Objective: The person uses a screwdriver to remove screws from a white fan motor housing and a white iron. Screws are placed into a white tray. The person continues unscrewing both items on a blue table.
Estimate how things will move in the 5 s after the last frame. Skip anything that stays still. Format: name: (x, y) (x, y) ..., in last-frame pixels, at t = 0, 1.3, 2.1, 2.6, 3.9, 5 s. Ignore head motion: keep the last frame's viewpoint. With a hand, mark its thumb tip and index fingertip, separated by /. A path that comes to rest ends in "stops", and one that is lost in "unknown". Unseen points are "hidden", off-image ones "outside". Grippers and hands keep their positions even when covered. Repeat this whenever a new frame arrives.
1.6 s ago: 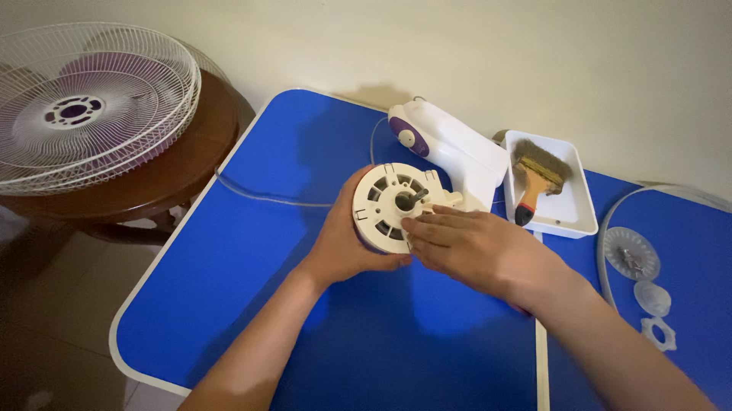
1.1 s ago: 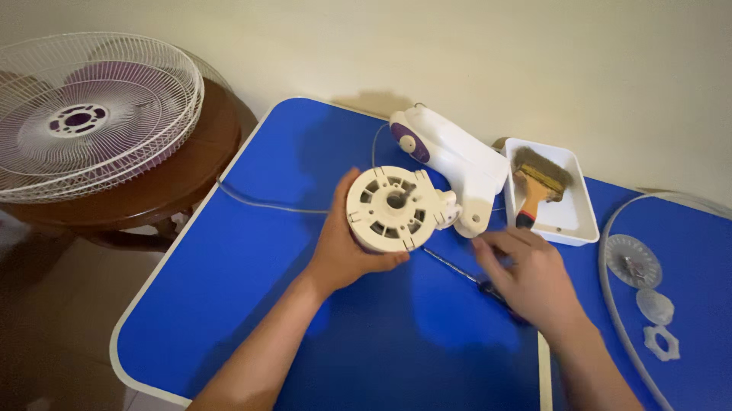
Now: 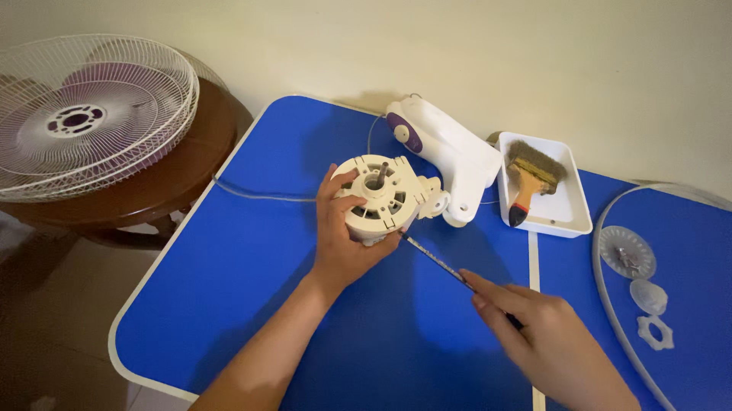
white fan motor housing: (376, 198) (388, 199) (384, 198) (384, 200) (385, 200) (392, 203)
black and red handled screwdriver: (468, 284) (478, 283) (471, 291) (462, 293) (460, 295) (448, 288)
left hand: (400, 229)/(362, 199) (405, 237)/(390, 226) (405, 233)/(383, 225) (401, 235)/(384, 226) (403, 236)/(383, 225) (410, 246)/(391, 236)
right hand: (478, 307)/(463, 275) (485, 313)/(476, 271) (474, 311)/(467, 277) (463, 316)/(458, 279) (461, 317)/(458, 280) (454, 313)/(448, 274)

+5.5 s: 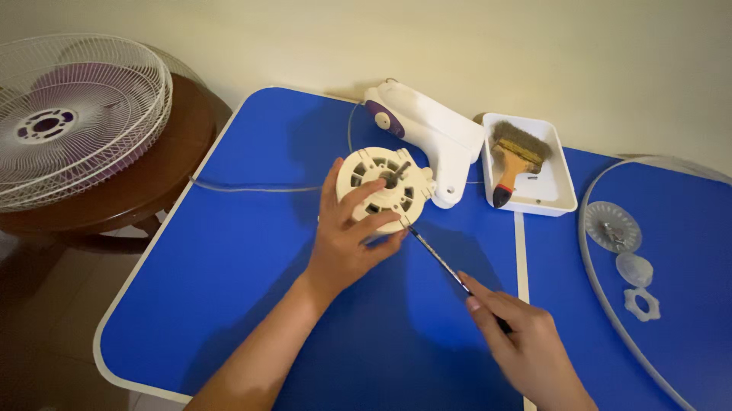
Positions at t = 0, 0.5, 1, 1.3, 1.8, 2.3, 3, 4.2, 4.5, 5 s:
white fan motor housing: (381, 191) (379, 191) (378, 189) (377, 185) (370, 186) (355, 190) (385, 224) (399, 240) stops
black and red handled screwdriver: (463, 285) (460, 284) (462, 272) (461, 263) (471, 263) (457, 249) hidden hidden (498, 294) (498, 294)
left hand: (401, 232)/(396, 217) (398, 231)/(395, 218) (397, 226)/(395, 217) (397, 228)/(393, 218) (389, 230)/(378, 223) (374, 235)/(361, 229) (388, 282)/(363, 193) (409, 207)/(416, 193) (414, 217)/(419, 213) (416, 220)/(423, 213)
right hand: (468, 304)/(464, 272) (465, 306)/(458, 271) (466, 296)/(458, 261) (465, 284)/(452, 251) (474, 283)/(472, 254) (465, 259)/(469, 239) (407, 228)/(414, 214) (417, 258)/(422, 245) (412, 264)/(430, 256) (420, 258)/(438, 234)

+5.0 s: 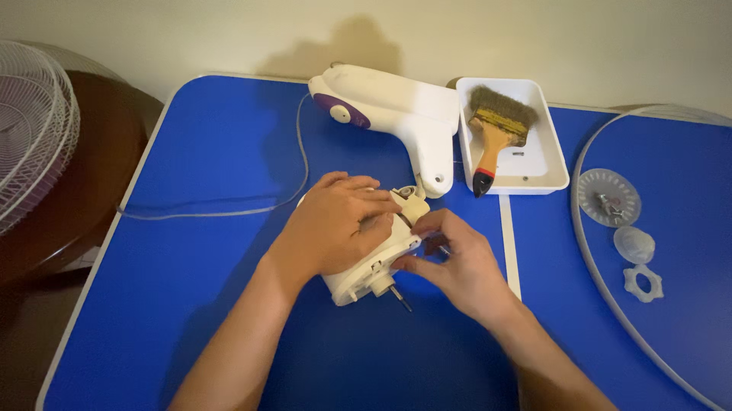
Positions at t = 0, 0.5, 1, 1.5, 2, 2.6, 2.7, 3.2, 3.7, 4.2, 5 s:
right hand: (396, 265)/(415, 234) (393, 273)/(410, 237) (396, 269)/(408, 237) (405, 262)/(414, 235) (399, 267)/(405, 252) (413, 250)/(403, 253) stops

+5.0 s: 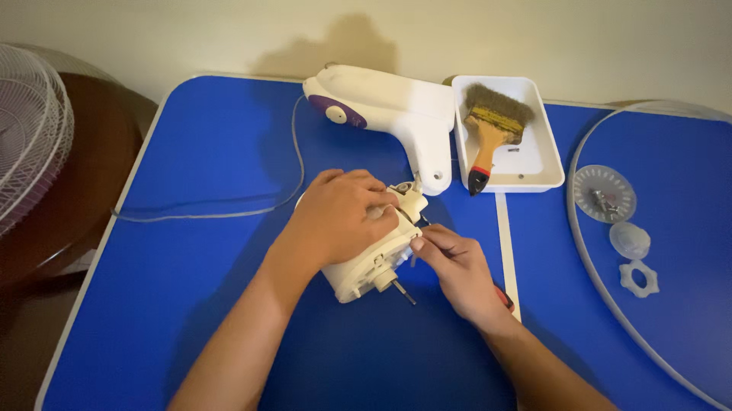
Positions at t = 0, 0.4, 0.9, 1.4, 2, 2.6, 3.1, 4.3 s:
left hand: (391, 218)/(393, 206) (390, 221)/(387, 206) (388, 216)/(386, 205) (389, 217)/(388, 206) (382, 210)/(388, 206) (383, 202)/(388, 196) (385, 205)/(387, 195) (392, 197)/(391, 189)
right hand: (415, 244)/(406, 248) (414, 251)/(407, 220) (419, 258)/(416, 238) (424, 257)/(415, 236) (390, 279)/(391, 237) (383, 262)/(383, 242) (380, 261)/(380, 241) (378, 256)/(378, 234)

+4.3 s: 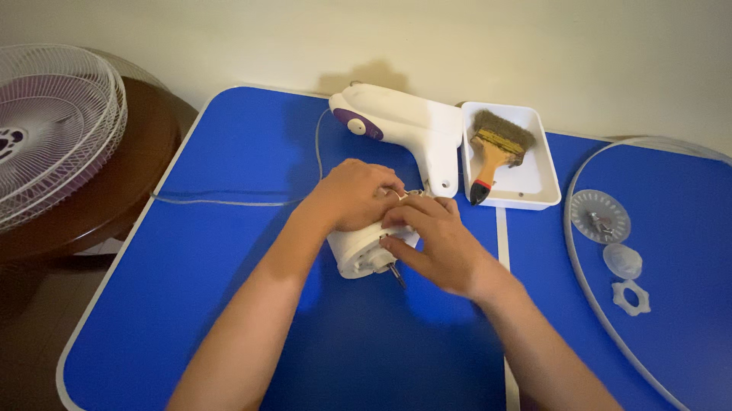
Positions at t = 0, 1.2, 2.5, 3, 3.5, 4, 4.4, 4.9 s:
white fan motor housing: (367, 234) (363, 233) (375, 226) (370, 216) (369, 214) (367, 217) (365, 219) (361, 222)
black and red handled screwdriver: hidden (462, 269) (462, 269) (468, 261) (500, 253) (494, 238) (433, 218) (435, 210)
left hand: (400, 198)/(399, 193) (389, 212)/(394, 200) (398, 193)/(399, 196) (373, 162)/(368, 159) (337, 188)/(303, 176) (345, 191)/(342, 203) (352, 204)/(322, 190) (375, 261)/(309, 189)
right hand: (384, 248)/(386, 228) (394, 249)/(393, 229) (446, 233)/(457, 218) (473, 275)/(480, 266) (499, 270)/(514, 269) (483, 253)/(496, 274) (429, 232)/(412, 219) (435, 232)/(414, 217)

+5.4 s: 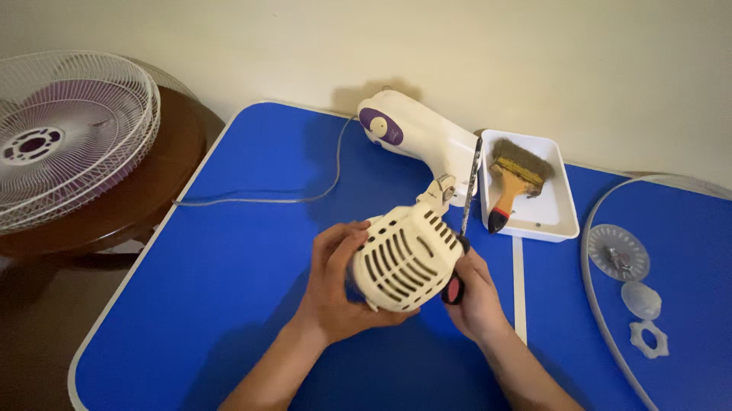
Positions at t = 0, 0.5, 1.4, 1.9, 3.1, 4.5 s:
white fan motor housing: (404, 257) (381, 243) (330, 218) (278, 172) (257, 177) (257, 177)
black and red handled screwdriver: (463, 232) (467, 230) (451, 204) (401, 205) (446, 224) (505, 254)
white iron-shaped fan base with purple dial panel: (426, 135) (426, 135) (423, 144) (409, 146) (404, 204) (383, 263)
left hand: (414, 310)/(361, 232) (381, 261)/(329, 203) (311, 200)/(296, 188) (265, 137)/(262, 144) (390, 269)/(368, 203) (383, 264)/(394, 215)
right hand: (456, 252)/(435, 236) (464, 242)/(435, 230) (435, 223)/(443, 200) (390, 224)/(385, 207) (437, 246)/(441, 229) (482, 275)/(488, 257)

